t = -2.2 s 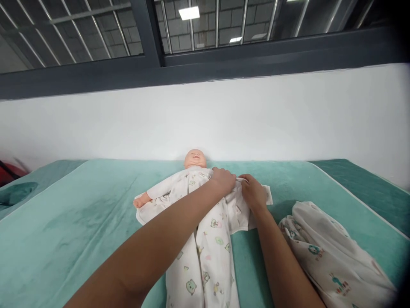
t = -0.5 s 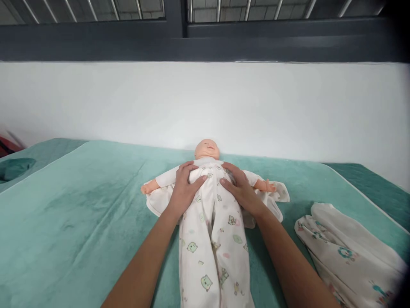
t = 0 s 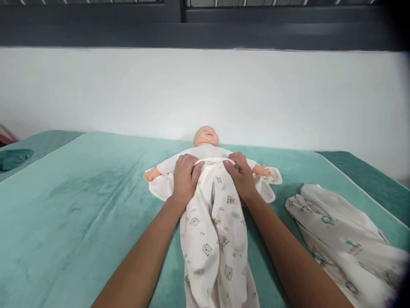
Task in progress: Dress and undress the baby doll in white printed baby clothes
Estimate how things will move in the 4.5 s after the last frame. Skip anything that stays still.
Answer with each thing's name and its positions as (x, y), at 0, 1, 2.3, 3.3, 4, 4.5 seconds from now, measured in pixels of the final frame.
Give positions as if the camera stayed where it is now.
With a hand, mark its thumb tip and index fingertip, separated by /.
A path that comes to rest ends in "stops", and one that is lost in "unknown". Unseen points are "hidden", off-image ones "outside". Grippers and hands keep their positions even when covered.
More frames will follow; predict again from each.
white pants with green prints: (215, 227) (213, 241) (213, 246) (213, 286) hidden hidden
left hand: (201, 162)/(200, 168) (187, 204)/(184, 196) (198, 240)/(191, 227) outside/(200, 297) unknown
right hand: (226, 161)/(226, 166) (233, 201)/(240, 202) (235, 251)/(237, 239) outside unknown

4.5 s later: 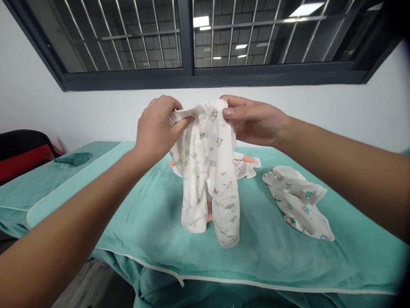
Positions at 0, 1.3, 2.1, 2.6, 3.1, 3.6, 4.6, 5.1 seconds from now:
baby doll: hidden (197, 154) (147, 156) stops
white pants with green prints: (208, 167) (173, 194) (173, 194) (181, 193) (212, 167) (222, 166) (129, 266) outside
white shirt with green prints: (243, 168) (243, 168) (243, 168) (219, 168) (229, 159) (228, 155) (128, 267) outside
left hand: (189, 120)/(182, 116) (194, 157)/(197, 157) (137, 162)/(136, 161) (176, 180)/(188, 176) (199, 153)/(200, 144) (225, 181)/(211, 159) unknown
right hand: (224, 99)/(216, 106) (202, 139)/(207, 137) (167, 142)/(171, 144) (210, 162)/(212, 162) (229, 165)/(230, 162) (222, 178)/(216, 166) (224, 183)/(222, 187) (222, 186)/(221, 189)

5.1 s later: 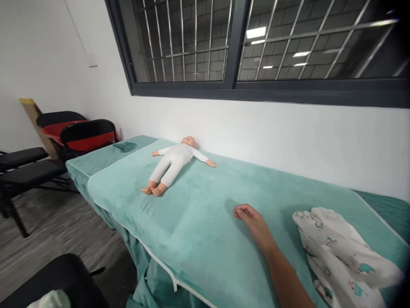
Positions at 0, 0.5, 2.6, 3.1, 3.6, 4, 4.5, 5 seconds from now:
white shirt with teal prints: (340, 252) (340, 252) (274, 193) (229, 194) (236, 196) (255, 186) (259, 194) hidden
white pants with teal prints: hidden hidden (286, 229) (256, 227) (317, 258) (392, 297) stops
right hand: (238, 208)/(236, 211) (298, 248)/(297, 238) (288, 209)/(277, 196) (258, 235)/(255, 223) unknown

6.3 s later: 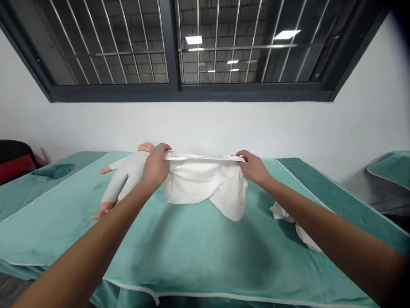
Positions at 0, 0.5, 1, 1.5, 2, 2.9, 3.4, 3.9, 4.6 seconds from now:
white shirt with teal prints: (206, 181) (209, 195) (205, 197) (206, 190) (207, 189) (210, 190) (210, 191) (204, 188) (200, 186)
left hand: (164, 159)/(172, 150) (168, 164)/(172, 160) (193, 182)/(196, 181) (198, 172)/(193, 166) (201, 173)/(197, 169) (203, 176)/(203, 178) (203, 177)/(204, 179) (164, 189)/(163, 187) (178, 200)/(177, 204)
right hand: (240, 160)/(235, 158) (235, 169)/(234, 166) (211, 181)/(210, 177) (213, 177)/(215, 166) (212, 176)/(213, 171) (247, 180)/(251, 179) (246, 179)/(248, 173) (221, 208)/(218, 201) (222, 207)/(221, 209)

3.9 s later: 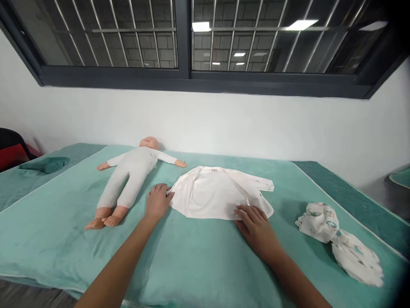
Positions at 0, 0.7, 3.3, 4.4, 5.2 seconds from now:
baby doll: (135, 167) (135, 167) (216, 186) (232, 189) (229, 191)
white shirt with teal prints: (217, 192) (214, 192) (214, 192) (201, 197) (200, 197)
left hand: (170, 192)/(169, 189) (188, 207)/(186, 211) (209, 185)/(200, 178) (189, 180)/(188, 177) (199, 165)/(196, 170)
right hand: (239, 220)/(235, 211) (241, 219)/(238, 220) unknown

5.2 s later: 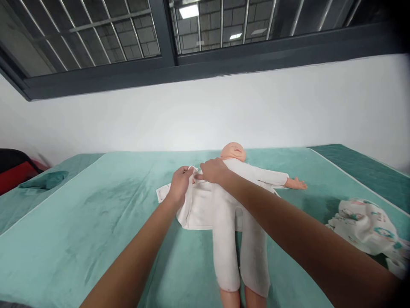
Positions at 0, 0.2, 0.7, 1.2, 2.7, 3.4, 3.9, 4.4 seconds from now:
baby doll: (236, 193) (235, 194) (236, 192) (234, 191) (226, 188) (217, 187) (220, 187) (222, 193)
white shirt with teal prints: (200, 205) (201, 204) (202, 200) (207, 193) (259, 202) (251, 196) (254, 195) hidden
left hand: (194, 167)/(192, 174) (207, 167)/(207, 172) (198, 168)/(196, 177) (208, 154)/(205, 164) (256, 179)/(255, 172) (235, 168)/(241, 165) (247, 173)/(246, 163) unknown
right hand: (196, 177)/(204, 174) (204, 178)/(204, 175) (255, 171)/(259, 170) (240, 175)/(248, 162) (284, 169)/(284, 167) (285, 166)/(287, 174) (263, 169)/(259, 170) (246, 201)/(232, 185)

